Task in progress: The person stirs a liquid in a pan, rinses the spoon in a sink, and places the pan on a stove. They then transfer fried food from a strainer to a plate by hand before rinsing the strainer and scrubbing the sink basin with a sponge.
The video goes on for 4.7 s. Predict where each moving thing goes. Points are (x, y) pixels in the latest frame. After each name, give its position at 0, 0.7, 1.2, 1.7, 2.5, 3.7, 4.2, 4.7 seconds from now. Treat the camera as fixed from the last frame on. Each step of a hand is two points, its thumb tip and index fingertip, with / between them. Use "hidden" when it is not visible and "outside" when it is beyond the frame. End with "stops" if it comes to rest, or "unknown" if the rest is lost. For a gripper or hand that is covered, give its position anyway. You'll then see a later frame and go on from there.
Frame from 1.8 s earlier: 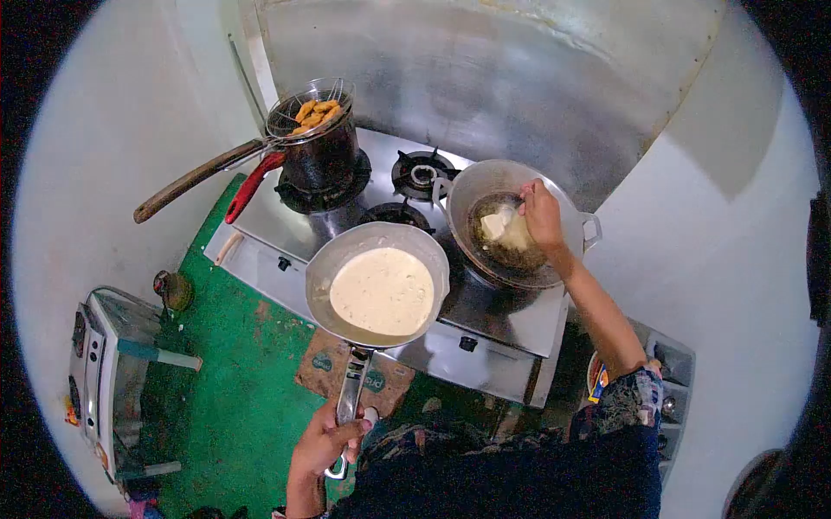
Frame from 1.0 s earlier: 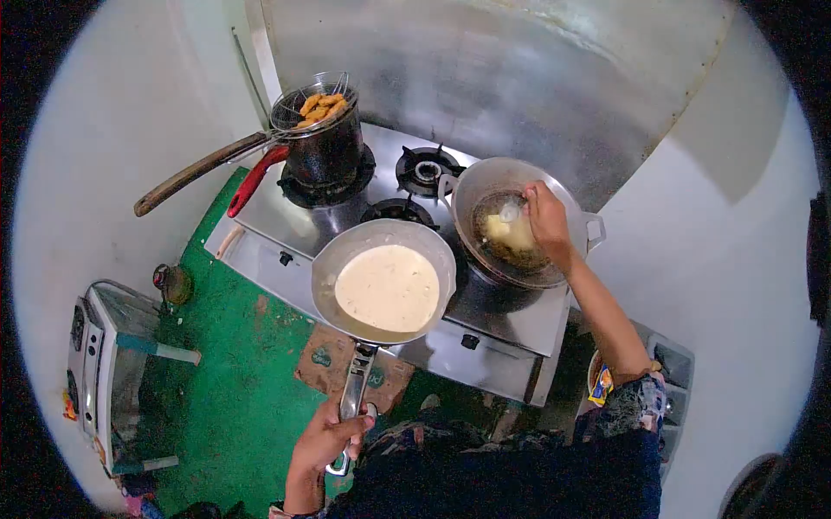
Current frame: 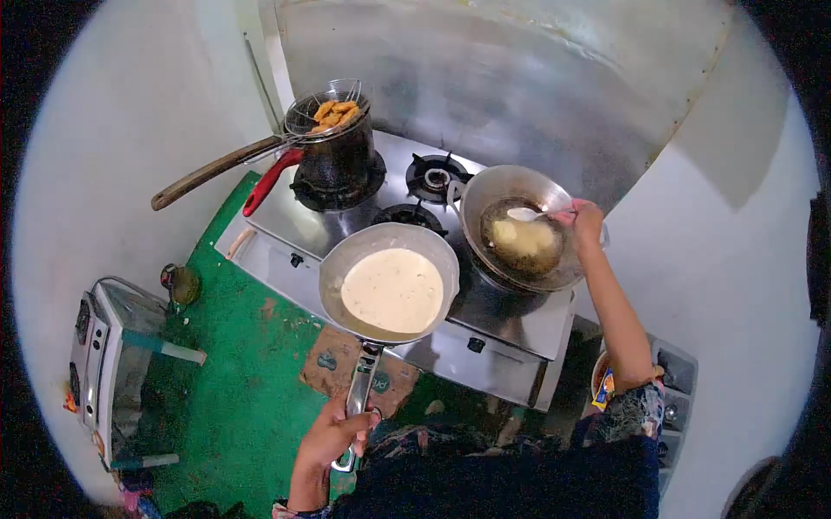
metal saucepan of batter: (390, 284) (367, 303) (316, 331) (275, 376) (165, 430) (135, 177) (203, 93) (276, 42)
metal spoon: (535, 214) (374, 303) (340, 338) (293, 380) (159, 433) (148, 167) (217, 89) (291, 40)
left hand: (377, 415)/(369, 403) (361, 440)/(355, 426) (297, 451)/(293, 437) (282, 483)/(280, 471) (210, 506)/(209, 498) (122, 218)/(122, 219) (179, 121)/(180, 122) (255, 59)/(255, 60)
right hand: (577, 194)/(573, 195) (401, 309)/(395, 298) (365, 356)/(359, 344) (334, 398)/(335, 387) (175, 441)/(176, 438) (157, 160)/(158, 163) (227, 87)/(226, 88) (302, 39)/(301, 39)

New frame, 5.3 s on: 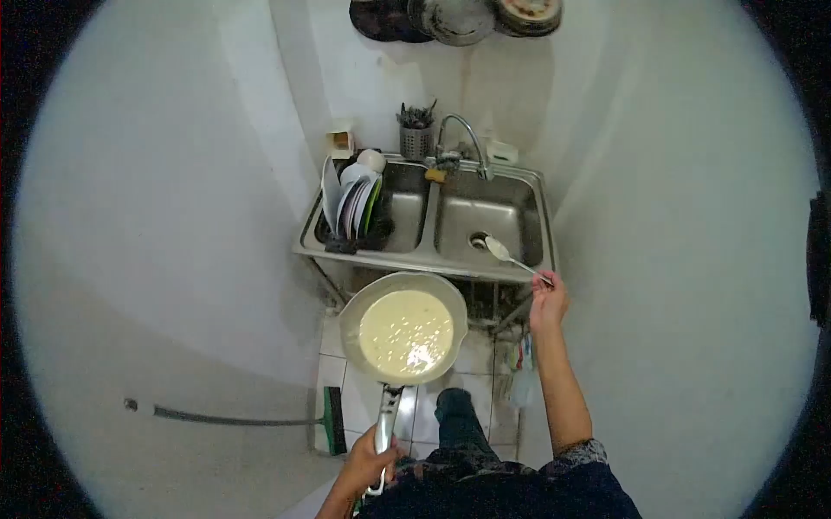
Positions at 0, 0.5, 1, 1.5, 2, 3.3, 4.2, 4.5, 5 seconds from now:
metal saucepan of batter: (404, 328) (367, 318) (327, 346) outside outside hidden hidden hidden hidden
metal spoon: (510, 258) (473, 244) hidden hidden hidden hidden hidden hidden hidden
left hand: (401, 446)/(394, 436) (411, 383)/(398, 379) (398, 432)/(388, 430) outside outside unknown
right hand: (554, 270)/(546, 268) (490, 248)/(491, 251) (469, 222)/(469, 212) (362, 411)/(354, 397) outside unknown

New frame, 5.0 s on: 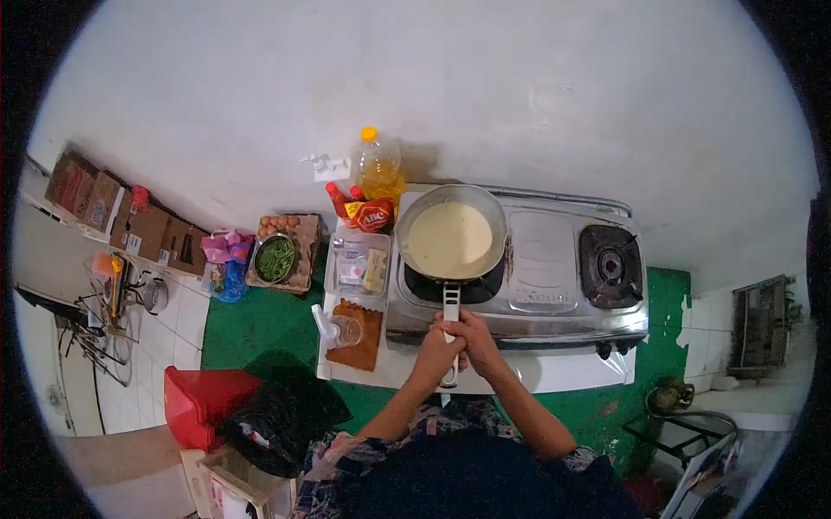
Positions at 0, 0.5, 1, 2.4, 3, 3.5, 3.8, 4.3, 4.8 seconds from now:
left hand: (465, 336)/(462, 326) (450, 340)/(449, 330) (416, 409)/(415, 408) outside outside outside outside unknown
right hand: (447, 321)/(441, 315) (453, 312)/(441, 315) (550, 369)/(538, 366) unknown

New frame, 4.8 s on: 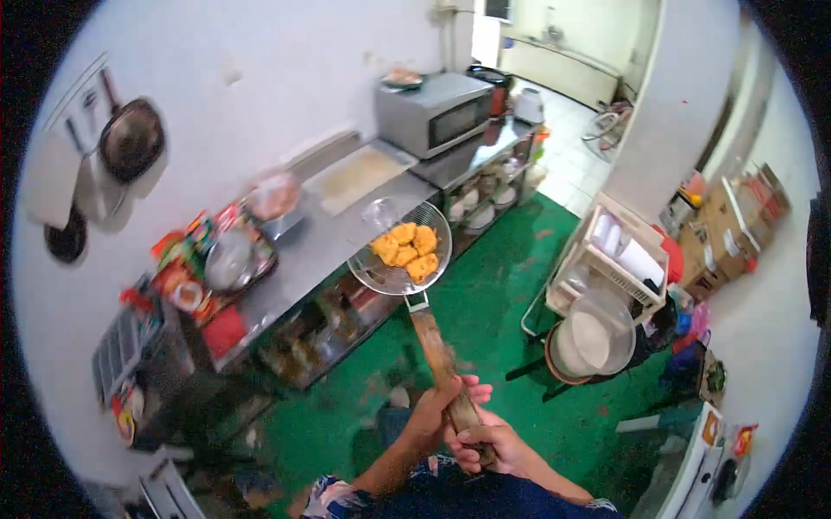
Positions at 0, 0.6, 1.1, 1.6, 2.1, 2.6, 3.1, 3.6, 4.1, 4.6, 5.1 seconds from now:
wire strainer with wooden handle: (400, 248) (542, 164) (568, 125) (579, 107) (573, 101) (558, 95) (550, 104) (559, 132) stops
golden fried fritter: (384, 245) (536, 142) (565, 107) (577, 91) (571, 97) (555, 92) (548, 98) (539, 107) (538, 115) (538, 111) hidden
golden fried fritter: (404, 234) (549, 160) (571, 123) (583, 105) hidden hidden hidden (553, 136) (553, 139) (553, 137) (536, 123)
golden fried fritter: (425, 240) (554, 154) (576, 117) (585, 99) hidden hidden hidden (560, 123) stops
golden fried fritter: (405, 256) (541, 155) (567, 116) (578, 98) hidden hidden hidden (561, 130) stops
golden fried fritter: (422, 267) (546, 164) (569, 122) (580, 102) (577, 95) (563, 89) (559, 101) (567, 129) stops
left hand: (452, 375)/(475, 381) (526, 205)/(529, 216) (553, 141)/(554, 146) (570, 113)/(570, 116) (576, 103)/(575, 106) (569, 98)/(568, 102) (586, 109)/(586, 112) (602, 127)/(603, 130) stops
right hand: (459, 436)/(448, 418) (510, 214)/(507, 218) (569, 143)/(568, 151) (586, 108)/(588, 109) (574, 102)/(573, 95) (556, 95)/(552, 89) (550, 102)/(544, 97) (542, 113)/(535, 106) (541, 122)/(535, 116) (559, 127)/(552, 124) (544, 115)/(538, 110)

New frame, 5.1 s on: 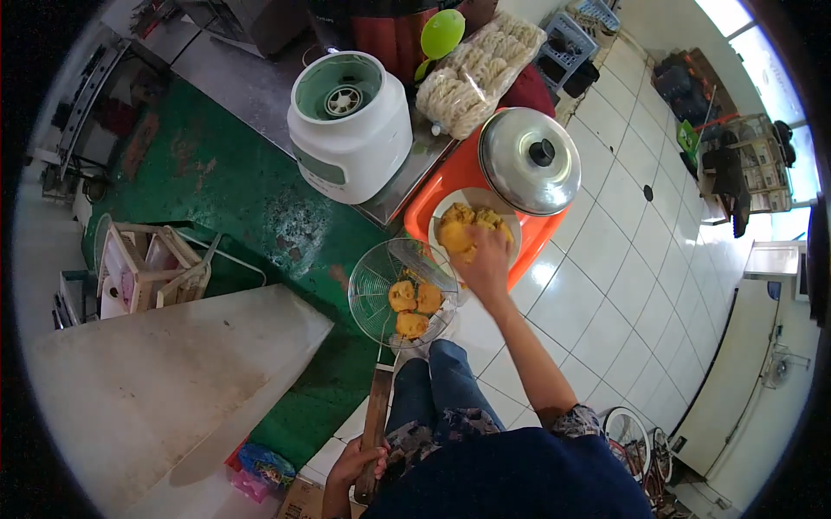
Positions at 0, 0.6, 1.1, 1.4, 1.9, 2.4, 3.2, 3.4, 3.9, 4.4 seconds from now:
wire strainer with wooden handle: (404, 293) (400, 287) (408, 285) (410, 286) (415, 281) (417, 279) (399, 280) (400, 281) (404, 280) (415, 284)
golden fried fritter: (456, 236) (480, 232) (485, 233) (485, 233) (485, 233) (485, 233) hidden hidden hidden hidden
golden fried fritter: (428, 298) (427, 290) (430, 290) (430, 288) (505, 237) stops
golden fried fritter: (403, 296) (400, 288) (408, 287) (409, 289) (419, 278) (421, 273) (400, 276) (401, 277) (403, 276) (412, 281)
golden fried fritter: (412, 324) (412, 318) (417, 317) (417, 317) (423, 309) (425, 305) (411, 307) (412, 308) (414, 307) (420, 311)
left hand: (384, 446)/(386, 444) (390, 443)/(391, 439) (393, 441)/(395, 438) (395, 441)/(397, 437) stops
right hand: (455, 251)/(471, 226) (473, 229)/(478, 217) (439, 288)/(443, 275) (438, 290)/(441, 280) (503, 253)/(508, 251) (506, 236)/(510, 229) (471, 209)/(472, 200) (477, 217)/(478, 214) (455, 253)/(455, 245) (420, 275)/(419, 264)

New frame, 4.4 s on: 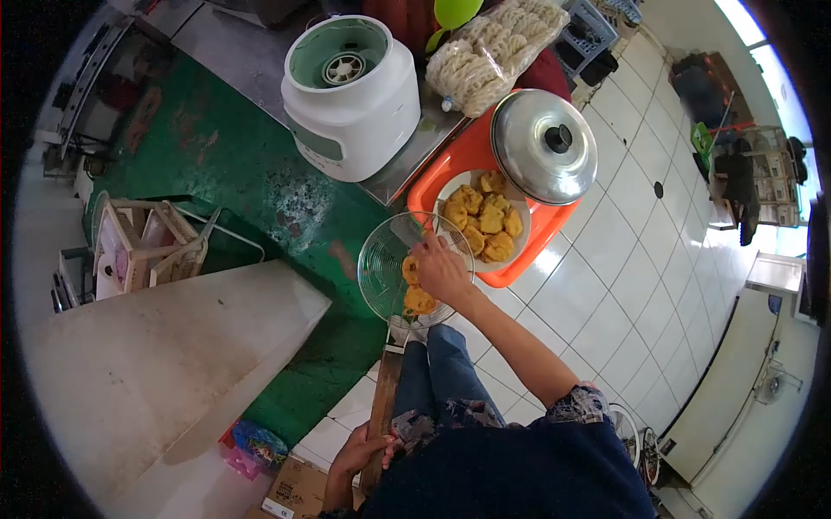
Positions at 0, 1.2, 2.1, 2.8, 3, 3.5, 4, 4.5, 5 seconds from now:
wire strainer with wooden handle: (415, 270) (410, 268) (416, 266) (412, 269) (413, 269) (418, 270) (412, 267) (403, 269) (395, 267)
golden fried fritter: (413, 269) (491, 217) stops
golden fried fritter: (419, 300) (420, 274) (419, 272) (460, 240) (511, 209) (506, 203) hidden hidden hidden
right hand: (421, 261)/(421, 249) (480, 223)/(493, 206) (422, 283)/(428, 263) (456, 253)/(479, 230) (506, 217)/(529, 204) (507, 207)/(518, 194) (506, 187)/(504, 180) (474, 179)/(477, 171) (484, 179)/(487, 177)

